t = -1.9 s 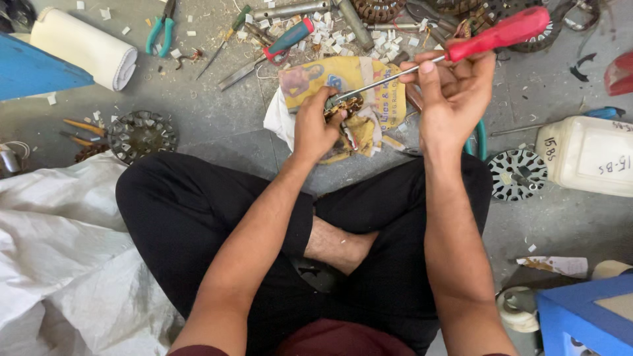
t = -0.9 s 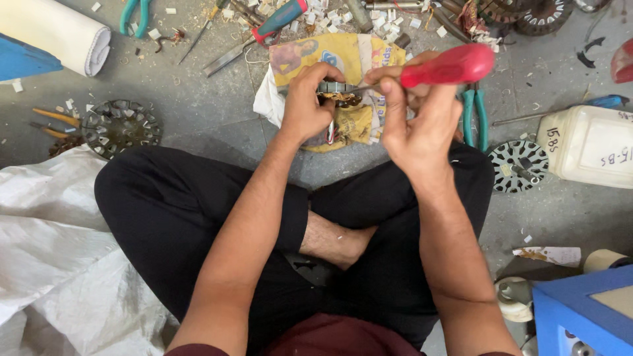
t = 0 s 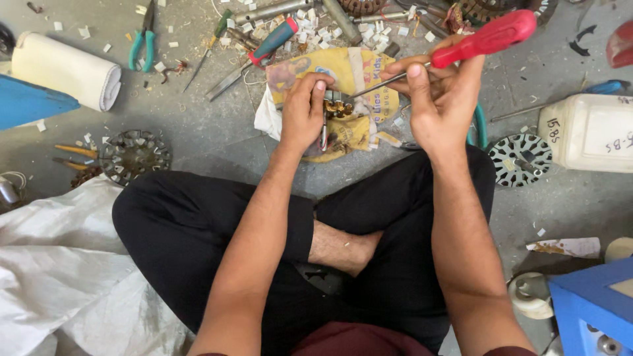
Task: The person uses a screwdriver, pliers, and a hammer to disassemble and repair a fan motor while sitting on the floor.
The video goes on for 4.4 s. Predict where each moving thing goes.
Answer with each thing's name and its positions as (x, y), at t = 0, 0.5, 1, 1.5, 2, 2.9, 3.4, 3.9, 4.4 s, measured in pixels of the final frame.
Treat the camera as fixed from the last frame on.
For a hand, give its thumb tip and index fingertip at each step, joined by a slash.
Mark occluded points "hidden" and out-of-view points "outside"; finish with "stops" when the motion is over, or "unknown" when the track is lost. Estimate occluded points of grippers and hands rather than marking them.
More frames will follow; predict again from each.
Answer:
red-handled screwdriver: (442, 58) (414, 65) (418, 84) (455, 64) (434, 54) (477, 59) (447, 67) (443, 72) (450, 38)
fan motor stator with shaft and copper windings: (332, 105) (334, 103) (331, 100) (333, 102) (335, 108) (337, 92) stops
left hand: (322, 82)/(328, 82) (334, 88)/(327, 85) (308, 85)/(318, 79) (340, 89)/(334, 85) (341, 97)/(336, 94) (317, 78)/(317, 78) (325, 79)/(333, 73) (337, 81)/(334, 77) (335, 82)/(333, 80)
right hand: (416, 64)/(442, 48) (388, 73)/(405, 52) (394, 87)/(406, 74) (432, 63)/(454, 48) (420, 63)/(441, 35) (442, 62)/(464, 50) (425, 67)/(441, 61) (420, 73)/(438, 65) (419, 47)/(445, 17)

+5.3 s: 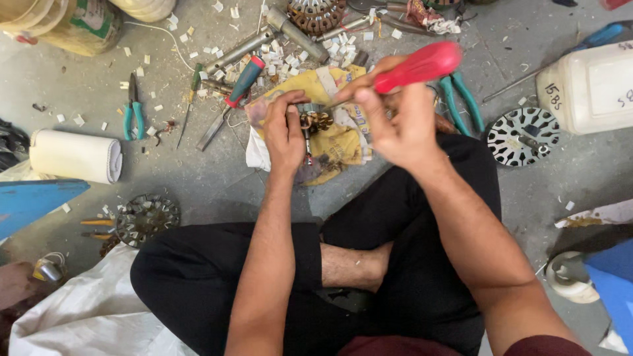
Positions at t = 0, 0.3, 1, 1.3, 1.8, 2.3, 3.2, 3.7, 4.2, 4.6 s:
red-handled screwdriver: (386, 82) (396, 71) (387, 97) (389, 84) (335, 81) (399, 71) (405, 77) (384, 71) (372, 94) (394, 78)
left hand: (292, 106)/(299, 92) (309, 105)/(309, 102) (281, 106)/(287, 103) (290, 105)/(297, 98) (309, 109)/(307, 106) (310, 108)/(309, 103) (283, 106)/(287, 103) (305, 106)/(308, 99) (296, 102)/(299, 100) (290, 106)/(296, 104)
right hand: (359, 95)/(368, 81) (375, 79)/(388, 70) (363, 99)/(375, 85) (366, 90)/(380, 78) (328, 92)/(331, 65) (376, 77)/(391, 67) (374, 84)/(391, 70) (365, 77)/(379, 62) (355, 99)/(366, 86) (371, 84)/(387, 73)

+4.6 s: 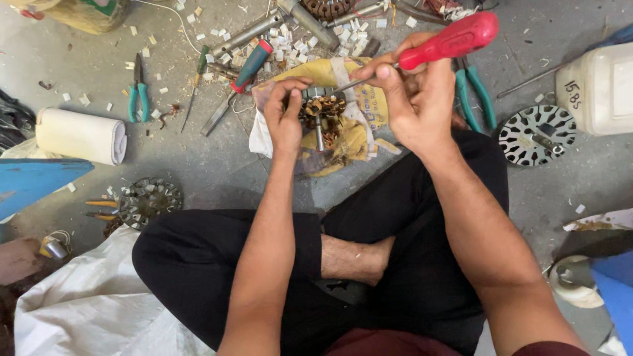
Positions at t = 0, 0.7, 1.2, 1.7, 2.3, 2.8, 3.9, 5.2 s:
red-handled screwdriver: (408, 60) (383, 31) (412, 57) (430, 47) (425, 31) (344, 109) (418, 52) (346, 98)
left hand: (298, 90)/(305, 88) (325, 97)/(325, 92) (306, 92)/(313, 81) (318, 90)/(315, 91) (319, 90)/(313, 91) (305, 82)/(303, 82) (307, 86)/(312, 87) (310, 84)/(306, 83)
right hand: (384, 66)/(401, 55) (364, 50)/(375, 26) (384, 67)/(396, 55) (401, 54)/(418, 46) (398, 42)/(413, 26) (341, 108)/(338, 101) (392, 58)/(408, 48) (336, 99)/(335, 96)

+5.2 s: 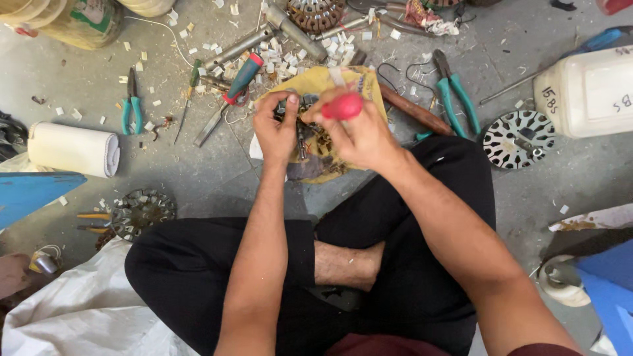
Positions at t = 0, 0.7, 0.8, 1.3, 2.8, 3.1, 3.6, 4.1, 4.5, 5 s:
red-handled screwdriver: (330, 111) (415, 68) (397, 67) (384, 97) (418, 62) stops
fan motor stator with shaft and copper windings: (302, 114) (314, 117) (313, 118) (320, 118) (316, 110) (318, 110) (317, 103) (318, 102) (317, 103) (311, 95)
bunch of scrap copper wire: (322, 144) (322, 144) (322, 144) (322, 144) hidden (326, 139) (327, 138) (327, 137) (327, 136) (335, 122)
left hand: (295, 98)/(291, 97) (300, 100)/(304, 102) (299, 103)/(303, 102) (297, 96)/(306, 96) (288, 102)/(298, 91) (292, 110)/(294, 92) (286, 103)/(283, 77) (292, 108)/(283, 78) (299, 108)/(284, 82) (289, 108)/(282, 99)
right hand: (321, 112)/(321, 110) (386, 72)/(401, 59) (373, 73)/(386, 62) (359, 98)/(363, 92) (319, 126)/(326, 119) (329, 128)/(339, 125) (314, 134)/(314, 115) (316, 124)/(316, 119) (332, 138)/(331, 126) (330, 146)/(348, 92)

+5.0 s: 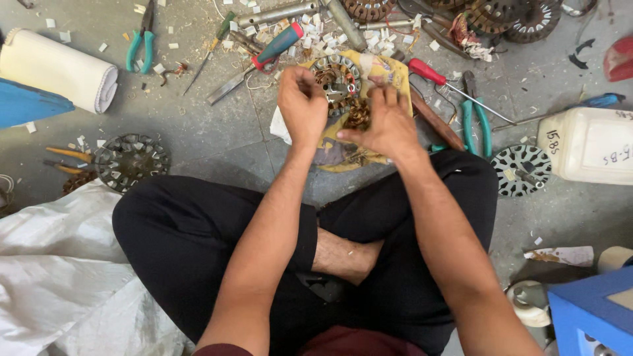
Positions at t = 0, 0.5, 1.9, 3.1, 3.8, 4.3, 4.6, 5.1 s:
fan motor stator with shaft and copper windings: (334, 82) (331, 75) (331, 75) (331, 75) (328, 78) (326, 99) (327, 99) (322, 94)
large teal-handled pliers: (473, 109) (473, 109) (473, 109) (473, 109) (473, 109) (473, 109) (465, 106) (512, 100)
bunch of scrap copper wire: (357, 116) (368, 104) (384, 98) hidden hidden hidden hidden hidden
left hand: (315, 89)/(312, 77) (344, 135)/(350, 97) (345, 123)/(352, 97) (357, 103)/(366, 88) (360, 155)/(364, 147) (322, 104)/(327, 86) (322, 96)/(322, 84) (313, 105)/(314, 83)
right hand: (344, 138)/(375, 90) (369, 119)/(364, 93) (384, 111)/(381, 102) unknown

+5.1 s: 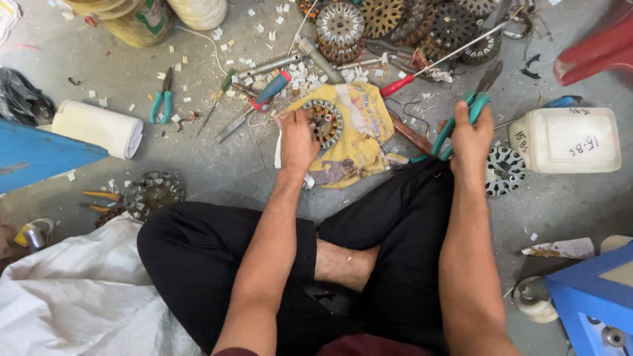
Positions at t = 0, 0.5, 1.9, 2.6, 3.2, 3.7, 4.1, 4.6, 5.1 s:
large teal-handled pliers: (472, 105) (328, 161) (322, 149) (331, 162) (322, 158) (324, 158) (323, 156) (324, 157) (331, 156)
left hand: (310, 131)/(308, 114) (309, 124)/(307, 117) (307, 129)/(303, 125) (298, 122)/(293, 116) (307, 120)/(304, 113) (302, 120)/(299, 114) (300, 120)/(296, 113) (302, 122)/(297, 115) (308, 137)/(309, 130)
right hand: (458, 102)/(458, 107) (325, 168)/(320, 167) (319, 150)/(319, 154) (324, 164)/(322, 169) (324, 157)/(318, 166) (330, 155)/(317, 172) (330, 155)/(317, 173) (330, 155)/(316, 171) (333, 156)/(328, 173)

